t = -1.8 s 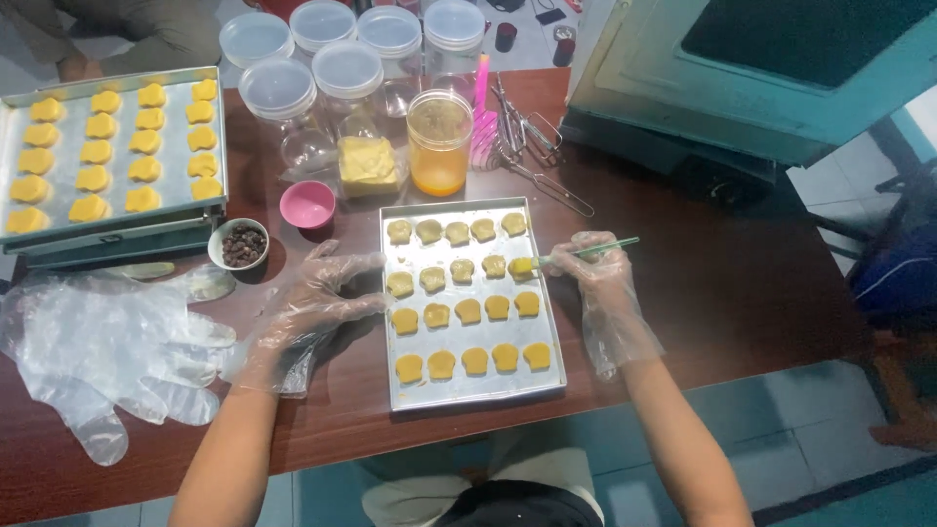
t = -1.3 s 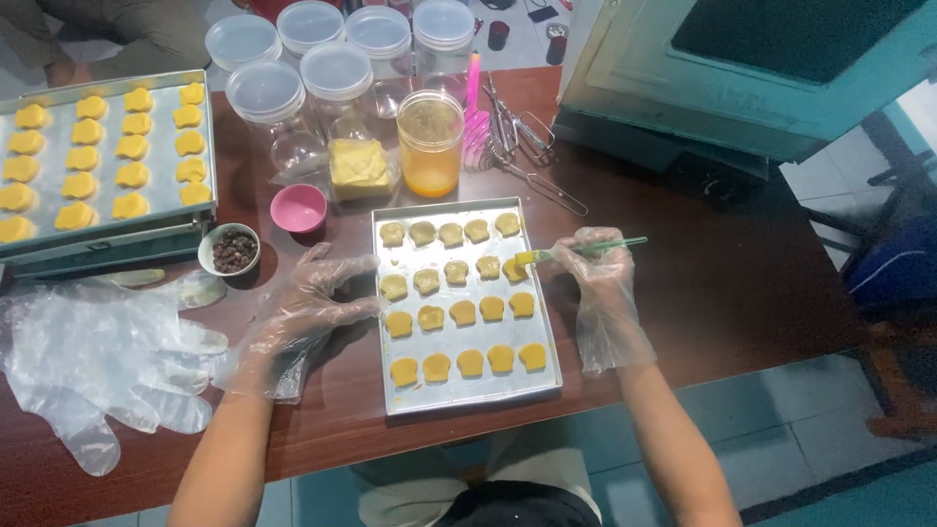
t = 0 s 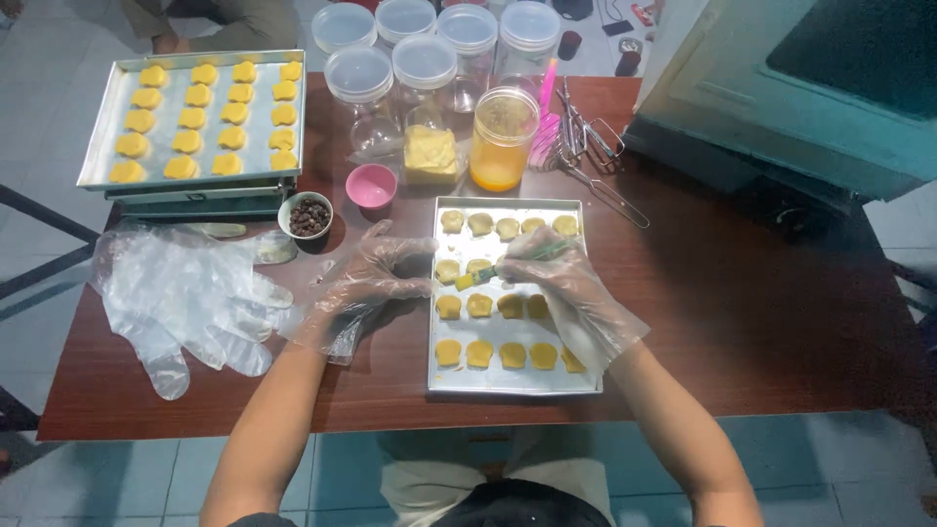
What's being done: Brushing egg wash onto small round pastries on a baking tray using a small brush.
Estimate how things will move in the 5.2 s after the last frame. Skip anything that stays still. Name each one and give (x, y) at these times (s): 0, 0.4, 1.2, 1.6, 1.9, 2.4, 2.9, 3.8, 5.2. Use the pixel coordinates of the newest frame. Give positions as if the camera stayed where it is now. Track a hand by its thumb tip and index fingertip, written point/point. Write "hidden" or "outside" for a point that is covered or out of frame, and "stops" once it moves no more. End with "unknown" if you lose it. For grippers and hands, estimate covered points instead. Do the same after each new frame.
small green-handled pastry brush: (515, 263) (501, 285) (497, 297) (505, 294) (501, 293) (500, 314) (509, 315) (507, 283) (513, 287)
right hand: (497, 267)/(515, 253) (480, 289)/(493, 278) (477, 302)/(488, 294) (489, 297)/(498, 292) (487, 303)/(496, 299) (482, 323)/(484, 321) (486, 322)/(489, 325) (496, 292)/(505, 280) (517, 296)/(511, 292)

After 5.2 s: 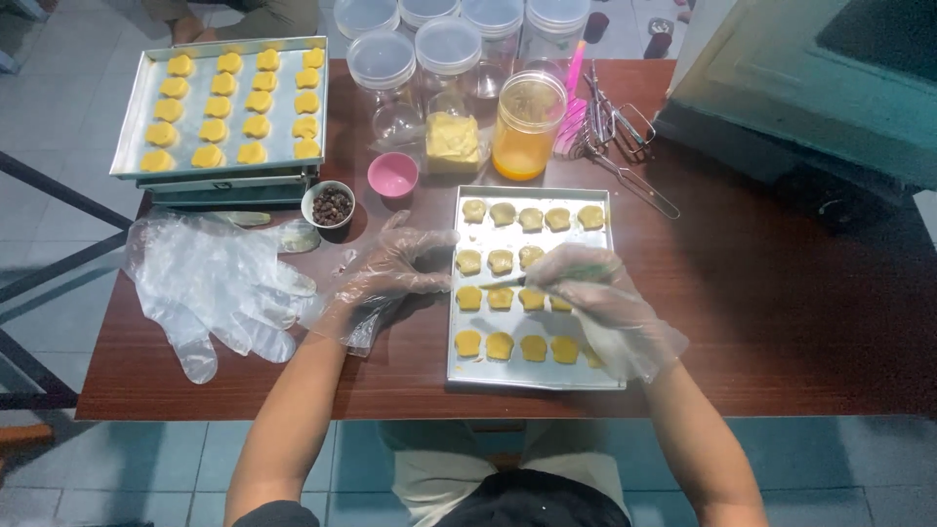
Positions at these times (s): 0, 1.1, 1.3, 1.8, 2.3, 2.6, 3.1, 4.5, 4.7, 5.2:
small green-handled pastry brush: (536, 277) (554, 280) (567, 271) (556, 282) (563, 275) (556, 277) (565, 266) (558, 277) (599, 244) (603, 268)
right hand: (540, 286)/(533, 282) (539, 294)/(554, 287) (546, 281)/(562, 279) (536, 296)/(550, 293) (540, 286)/(555, 287) (534, 287)/(548, 278) (547, 274)/(563, 249) (550, 291)/(555, 279) (584, 253)/(591, 237) (570, 270)/(586, 264)

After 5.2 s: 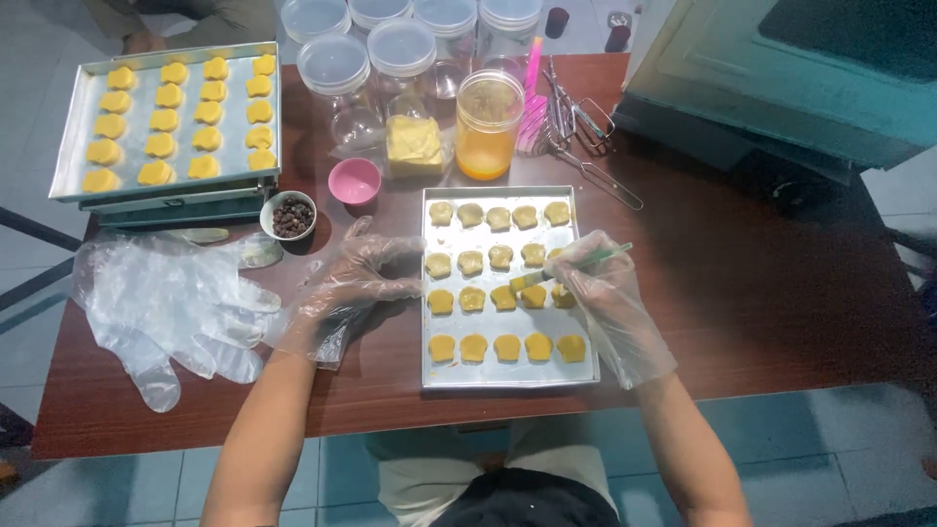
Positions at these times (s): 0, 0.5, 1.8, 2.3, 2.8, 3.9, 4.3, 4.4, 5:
small green-handled pastry brush: (570, 265) (555, 287) (557, 283) (561, 290) (548, 300) (566, 268) (554, 300) (562, 281) (542, 300)
right hand: (538, 269)/(553, 262) (538, 287)/(547, 299) (544, 296)/(562, 302) (538, 298)/(554, 306) (528, 303)/(550, 320) (547, 271)/(557, 270) (548, 304)/(562, 317) (550, 291)/(557, 295) (523, 312)/(526, 312)

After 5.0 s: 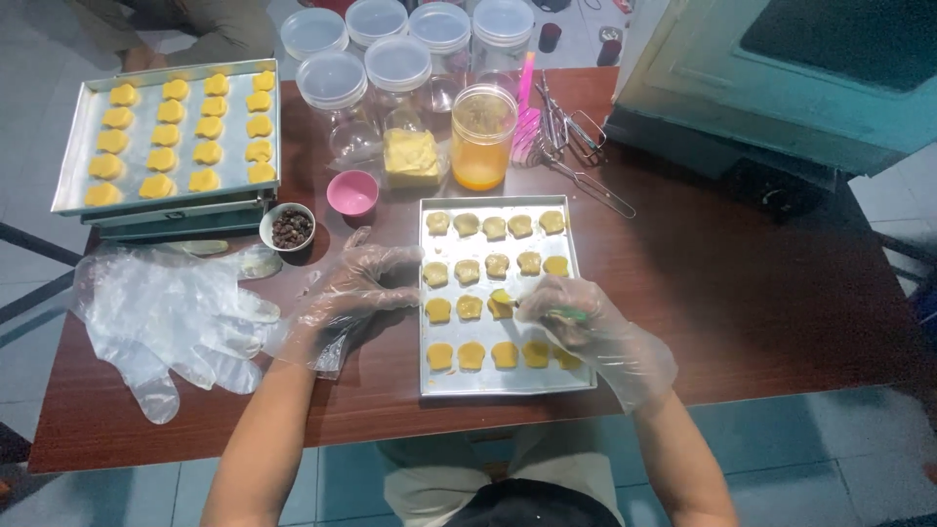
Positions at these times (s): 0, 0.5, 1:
small green-handled pastry brush: (539, 306) (543, 310) (563, 276)
right hand: (520, 317)/(523, 318) (525, 320)/(532, 327) (545, 284)/(550, 272)

